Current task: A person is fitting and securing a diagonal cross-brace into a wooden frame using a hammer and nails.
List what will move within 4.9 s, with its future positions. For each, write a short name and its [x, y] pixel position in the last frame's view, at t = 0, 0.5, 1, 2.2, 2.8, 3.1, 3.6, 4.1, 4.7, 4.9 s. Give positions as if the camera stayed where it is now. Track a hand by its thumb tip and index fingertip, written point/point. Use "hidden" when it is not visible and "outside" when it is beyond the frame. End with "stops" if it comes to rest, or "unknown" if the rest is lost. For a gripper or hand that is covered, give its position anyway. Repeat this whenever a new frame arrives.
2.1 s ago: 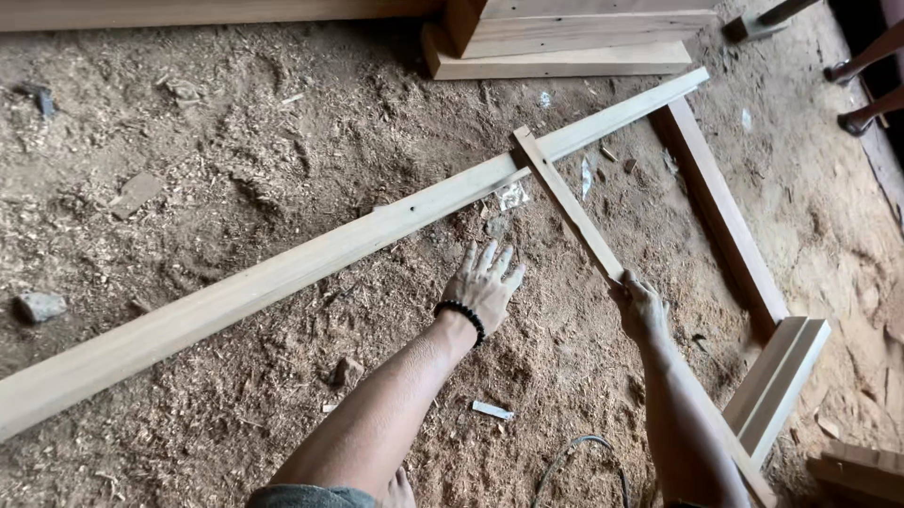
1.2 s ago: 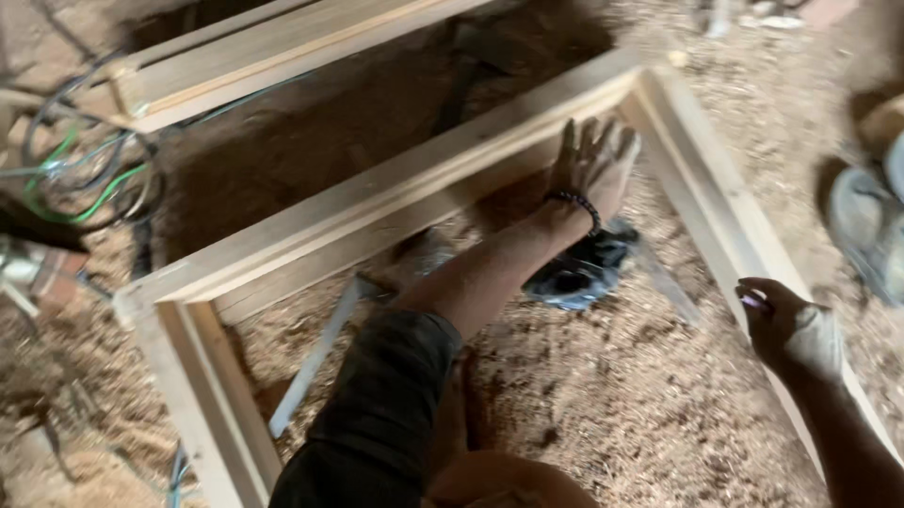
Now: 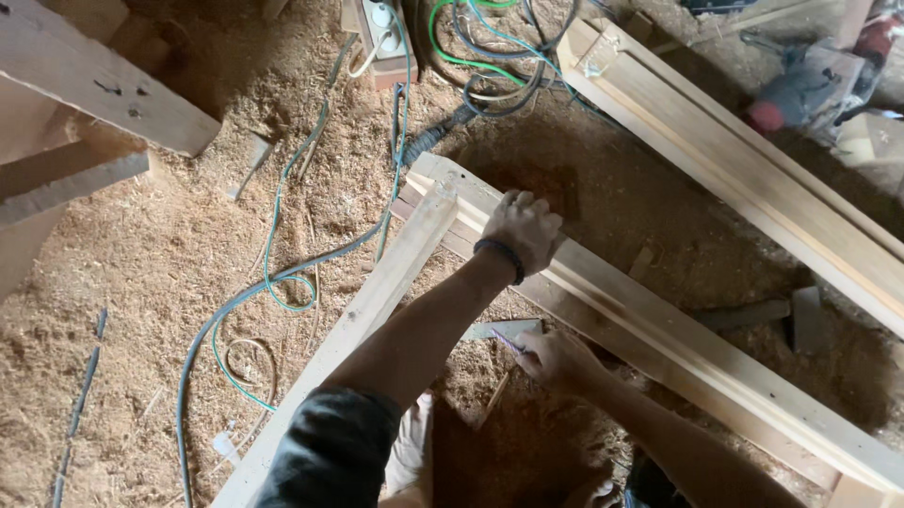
large wooden frame: [650, 322] [665, 342] [658, 321] [630, 307] [588, 299] hidden hidden hidden [671, 332] [671, 332]
wooden brace with angled ends: hidden hidden hidden hidden outside outside outside outside [468, 16] [504, 66]
wooden brace with angled ends: hidden hidden hidden hidden hidden hidden hidden outside outside [558, 12]
left hand: [561, 236]/[550, 230] [508, 175]/[495, 161] [445, 182]/[438, 153] [431, 160]/[416, 173] outside outside outside outside [442, 79]/[444, 85] [458, 130]/[458, 141]
right hand: [517, 357]/[525, 352] [582, 274]/[588, 260] [568, 280]/[592, 254] [487, 201]/[504, 183] [468, 165]/[472, 181] unknown

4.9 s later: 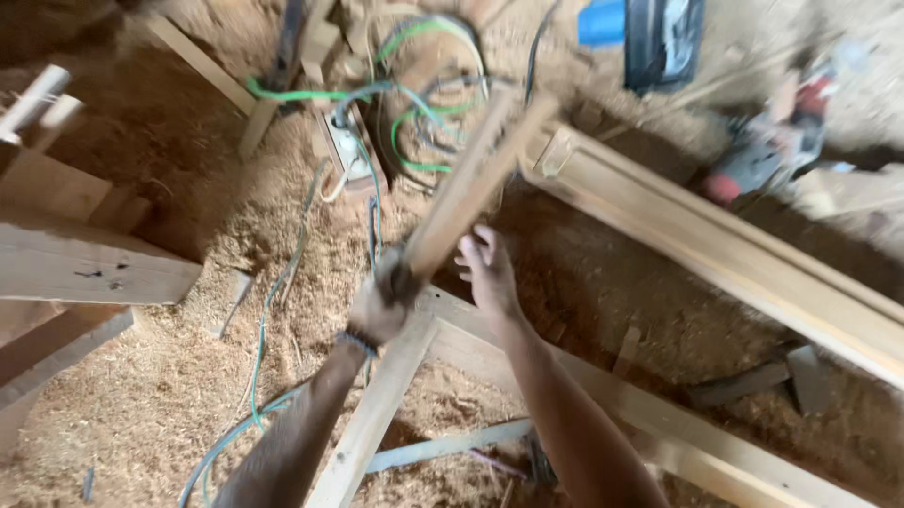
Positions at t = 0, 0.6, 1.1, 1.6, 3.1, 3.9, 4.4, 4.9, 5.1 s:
wooden brace with angled ends: [455, 190] [529, 261] [506, 301] [461, 372] [461, 393] [449, 387] stops
wooden brace with angled ends: [487, 176] [571, 214] [604, 243] [635, 296] stops
left hand: [417, 262]/[420, 269] [495, 331]/[507, 332] [477, 403]/[456, 368] [383, 425]/[379, 388] [353, 452]/[331, 439] [546, 455]/[548, 445] [547, 453]/[551, 445] outside outside
right hand: [465, 235]/[475, 230] [590, 293]/[620, 249] [613, 322]/[645, 280] [567, 352]/[565, 330] [562, 373]/[569, 349] [589, 459]/[585, 449] [639, 470]/[637, 465] outside outside

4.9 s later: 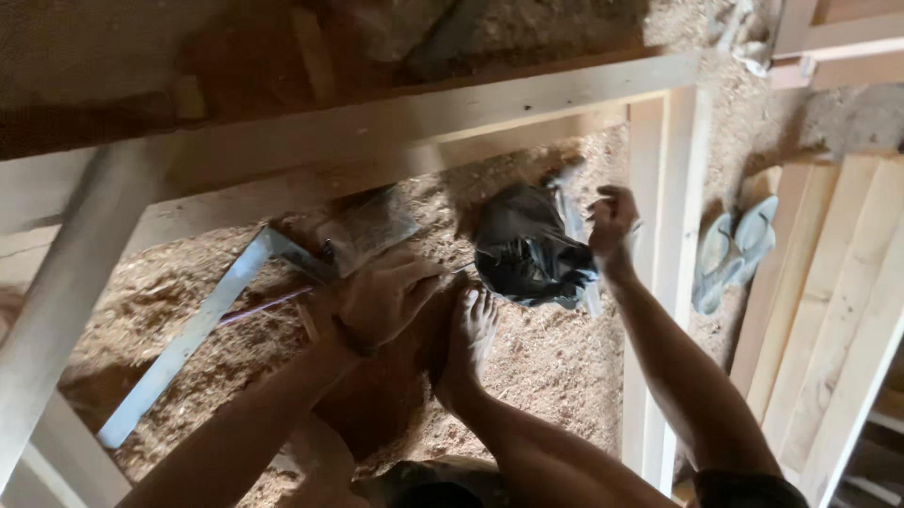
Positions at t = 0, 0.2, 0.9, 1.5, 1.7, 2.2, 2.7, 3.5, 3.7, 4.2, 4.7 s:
wooden brace with angled ends: [64, 289] [64, 289] [64, 289] [70, 339] [69, 343] [65, 351] [63, 352] [66, 347] [66, 349] [59, 359] [55, 353]
ball-peen hammer: [573, 226] [570, 220] [479, 240] [342, 189] [329, 198] [267, 201] [265, 194] [230, 192] [353, 171] [221, 211] [391, 133]
metal nail: [460, 267] [470, 264] [322, 235] [87, 189] [95, 186] hidden hidden hidden hidden hidden hidden
left hand: [443, 275]/[446, 269] [456, 281]/[458, 274] [245, 291]/[248, 283] [105, 171]/[96, 175] [109, 172]/[100, 173] [122, 176]/[114, 172] [122, 177]/[115, 174] [176, 193]/[112, 143] [176, 194]/[114, 144] [172, 194]/[103, 145] [172, 191]/[93, 139]
right hand: [591, 202]/[593, 191] [568, 242]/[578, 229] [483, 269]/[502, 262] [358, 238]/[379, 216] [342, 248]/[361, 220] [325, 253]/[300, 192] [321, 240]/[301, 183] [306, 246]/[273, 190] [355, 238]/[354, 174] [294, 249]/[267, 180] [343, 208]/[344, 148]

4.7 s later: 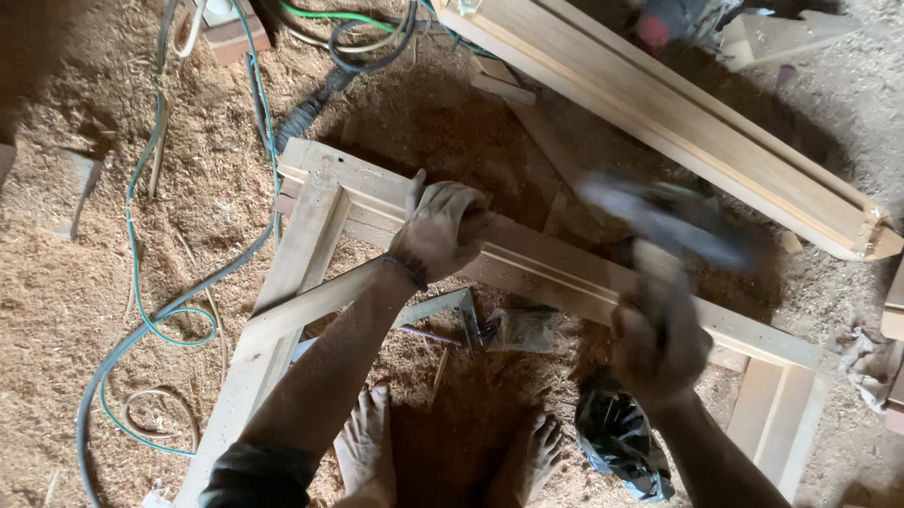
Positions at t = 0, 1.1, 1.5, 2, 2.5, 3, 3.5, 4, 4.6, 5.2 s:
wooden brace with angled ends: [356, 284] [355, 294] [368, 284] [368, 284] [368, 284] [366, 283] [372, 284] [375, 283] [390, 279] [397, 272]
ball-peen hammer: [661, 275] [533, 274] [531, 271] [530, 266] [524, 275] [426, 305] [393, 331] [340, 353] [317, 366] [568, 298]
metal nail: hidden hidden hidden hidden hidden [243, 344] [250, 345] [250, 343] [263, 328] [276, 313]
left hand: [485, 242]/[480, 203] [447, 207]/[449, 175] [487, 331]/[487, 325] [489, 324]/[493, 322] [457, 343]/[460, 334] [254, 344]/[254, 339] [257, 339]/[256, 336] [265, 336]/[262, 335] [267, 334]/[272, 333] [497, 336]/[498, 330]
right hand: [600, 297]/[605, 271] [541, 297]/[547, 263] [539, 297]/[537, 264] [538, 297]/[538, 260] [530, 309]/[532, 269] [433, 346]/[444, 305] [410, 371]/[411, 320] [380, 377]/[363, 345] [370, 380]/[340, 347] [560, 335]/[570, 303]

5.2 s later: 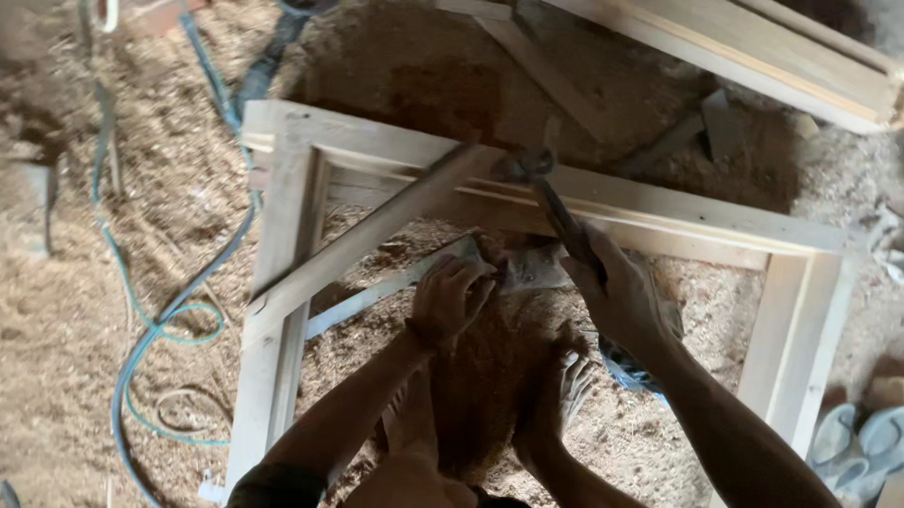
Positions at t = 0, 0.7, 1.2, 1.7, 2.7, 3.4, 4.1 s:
wooden brace with angled ends: [540, 71] [517, 62] [733, 133] [805, 288] [765, 333] [764, 349] [812, 296]
ball-peen hammer: [561, 219] [662, 237] [847, 244] outside outside [869, 400] [844, 380]
left hand: [493, 274]/[494, 267] [547, 120]/[562, 92] [745, 185]/[781, 157] [811, 348]/[843, 342] [779, 382]/[787, 380] [766, 363]/[789, 362] [803, 226]/[801, 196]
right hand: [558, 259]/[564, 224] [660, 274]/[660, 255] [793, 260]/[810, 253] [890, 402]/[900, 415] [899, 425]/[900, 429] [841, 408]/[858, 410] [812, 389]/[835, 391]

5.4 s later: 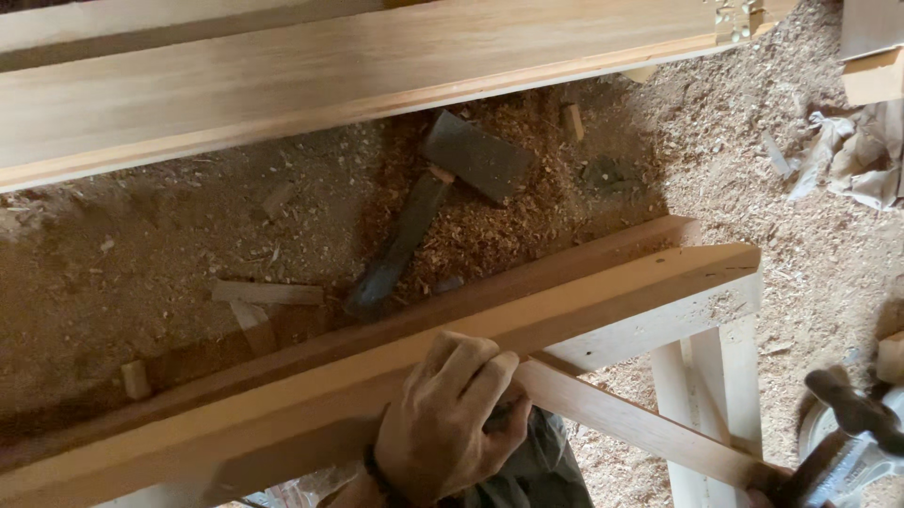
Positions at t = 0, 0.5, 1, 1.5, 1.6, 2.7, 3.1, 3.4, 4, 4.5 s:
wooden brace with angled ends: [650, 430] [602, 409] [609, 414] [612, 412] [606, 406] [615, 402] stops
ball-peen hammer: hidden [785, 469] [768, 451] [773, 449] [771, 444] outside outside outside outside outside
left hand: [523, 394]/[511, 370] [520, 398]/[507, 353] [504, 376]/[465, 351] [479, 366]/[449, 337] [476, 367]/[445, 339] outside [284, 480]/[268, 477] [284, 472]/[273, 471] outside/[256, 497] outside

